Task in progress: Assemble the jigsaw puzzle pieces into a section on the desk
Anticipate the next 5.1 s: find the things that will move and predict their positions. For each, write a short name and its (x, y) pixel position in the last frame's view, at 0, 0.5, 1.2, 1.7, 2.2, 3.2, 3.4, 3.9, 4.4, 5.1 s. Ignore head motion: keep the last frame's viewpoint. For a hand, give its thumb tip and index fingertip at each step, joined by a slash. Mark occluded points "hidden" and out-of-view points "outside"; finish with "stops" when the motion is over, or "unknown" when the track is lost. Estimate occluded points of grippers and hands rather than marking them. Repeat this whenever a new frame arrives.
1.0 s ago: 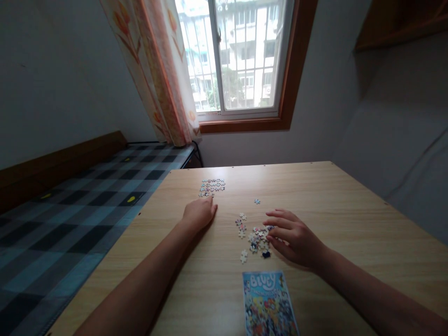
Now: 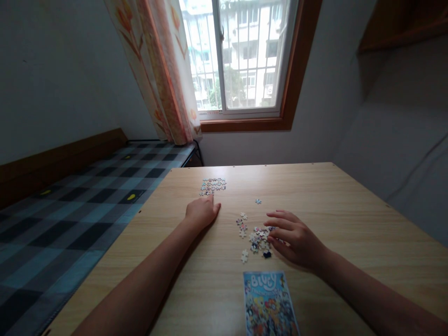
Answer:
dark navy puzzle piece: (267, 255) (267, 255) (271, 260) (277, 259) (281, 261) (270, 236) (269, 237) (219, 203) (217, 203) (215, 204)
left hand: (219, 203)/(212, 200) (223, 203)/(218, 202) (236, 223)/(224, 227) (236, 223)/(224, 227) (236, 223)/(224, 227) (261, 231)/(260, 232) (263, 236)/(264, 239) (217, 201)/(216, 206) (214, 209)/(215, 212) (218, 219)/(215, 213)
right hand: (271, 238)/(269, 240) (274, 242)/(273, 245) (275, 261)/(275, 265) (283, 261)/(281, 266) (290, 263)/(280, 268) (273, 239)/(276, 239) (268, 240)/(272, 240) (287, 212)/(288, 215) (284, 214)/(285, 217) (282, 216)/(282, 220)

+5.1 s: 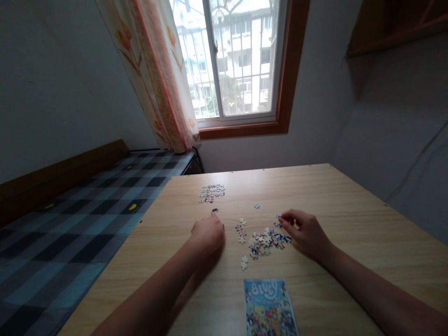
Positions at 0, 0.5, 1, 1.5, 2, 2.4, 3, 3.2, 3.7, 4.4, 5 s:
dark navy puzzle piece: (215, 211) (216, 210) (218, 205) (217, 200) stops
left hand: (218, 226)/(215, 220) (221, 226)/(214, 215) (226, 214)/(218, 208) (226, 208)/(218, 204) (225, 207)/(217, 201) (225, 207)/(218, 203) (231, 211)/(226, 211) (234, 216)/(227, 223) (240, 229)/(225, 232) (240, 228)/(228, 233) (242, 232)/(235, 232)
right hand: (280, 220)/(281, 224) (280, 222)/(280, 226) (279, 223)/(279, 228) (277, 223)/(278, 229) (277, 224)/(278, 228) (277, 223)/(278, 228) (280, 221)/(280, 224) (281, 220)/(281, 223) (278, 225)/(278, 228) (270, 249)/(260, 235) (273, 238)/(268, 234)

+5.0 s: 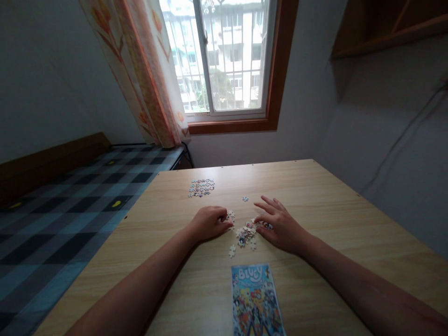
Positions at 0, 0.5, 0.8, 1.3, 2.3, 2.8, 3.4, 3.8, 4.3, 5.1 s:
left hand: (230, 225)/(223, 225) (241, 238)/(245, 235) (240, 237)/(244, 235) (240, 237)/(243, 235) (228, 211)/(229, 206) (221, 224)/(223, 224) (224, 228)/(213, 226) (227, 228)/(212, 226) (229, 232)/(215, 230) (231, 234)/(215, 231)
right hand: (259, 228)/(255, 225) (258, 235)/(253, 236) (259, 237)/(259, 235) (260, 240)/(261, 235) (261, 225)/(257, 226) (261, 224)/(257, 226) (260, 232)/(256, 233) (254, 246)/(242, 236) (247, 251)/(244, 247) (247, 249)/(244, 246)

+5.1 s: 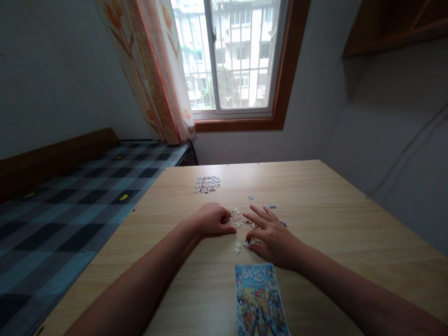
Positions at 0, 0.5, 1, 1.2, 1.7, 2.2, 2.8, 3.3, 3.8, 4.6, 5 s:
small pale multicolored puzzle piece: hidden hidden hidden hidden hidden hidden hidden hidden (274, 227) (260, 223) (227, 198)
left hand: (236, 231)/(220, 226) (236, 230)/(220, 226) (236, 229)/(220, 226) (236, 229)/(220, 226) (235, 229)/(220, 225) (237, 227)/(221, 226) (238, 226)/(222, 226) (237, 225)/(222, 226) (237, 225)/(221, 226) (256, 234)/(262, 232) (226, 202)/(227, 202)
right hand: (251, 246)/(249, 242) (251, 249)/(251, 242) (252, 248)/(250, 239) (252, 247)/(249, 242) (259, 228)/(254, 221) (272, 230)/(267, 225) (267, 237)/(265, 231) (276, 235)/(273, 230) (277, 231)/(276, 235) (262, 225)/(258, 227) (278, 205)/(272, 204)

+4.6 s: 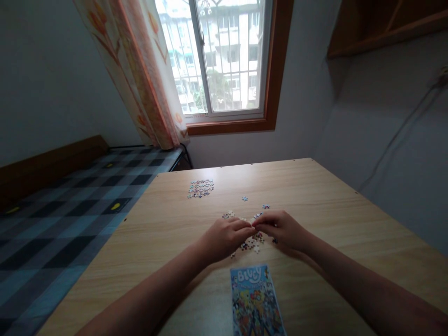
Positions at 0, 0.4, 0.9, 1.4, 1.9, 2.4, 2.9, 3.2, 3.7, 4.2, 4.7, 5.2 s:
small pale multicolored puzzle piece: (253, 226) (221, 202) (215, 199) (212, 194) stops
left hand: (250, 237)/(256, 234) (220, 206)/(221, 206) (215, 203)/(216, 203) (211, 203)/(211, 192) (220, 203)/(215, 197) (218, 203)/(213, 197) (217, 202)/(211, 197) (216, 201)/(211, 197) (218, 201)/(214, 197) (225, 210)/(216, 219) (225, 211)/(215, 219) (228, 212)/(216, 221)
right hand: (256, 227)/(252, 230) (271, 206)/(265, 205) (277, 200)/(272, 200) (274, 203)/(268, 203) (271, 207)/(266, 206) (270, 208)/(265, 208) (270, 209)/(265, 209) (269, 208)/(264, 208) (272, 206)/(267, 206) (278, 225)/(274, 231) (273, 233)/(271, 234) (275, 230)/(271, 233)

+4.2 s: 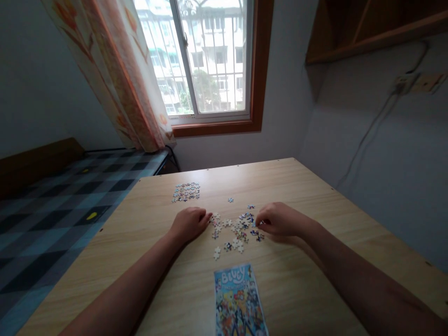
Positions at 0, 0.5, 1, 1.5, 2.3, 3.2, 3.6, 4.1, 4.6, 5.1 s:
blue patterned puzzle piece: (260, 223) (255, 230) (255, 227) (257, 226) (251, 206) (218, 213) (196, 211) (198, 208) (198, 206) (197, 203)
left hand: (210, 214)/(202, 224) (210, 214)/(201, 224) (214, 216)/(202, 226) (213, 215)/(202, 225) (224, 219)/(225, 218) (214, 217)/(218, 214) (196, 209)/(196, 212) (197, 211)/(199, 214) (195, 210)/(198, 209) (196, 209)/(197, 209)
right hand: (262, 225)/(258, 232) (257, 233)/(255, 235) (259, 231)/(256, 234) (263, 231)/(260, 232) (252, 206)/(248, 205) (247, 211)/(244, 209) (254, 207)/(253, 211) stops

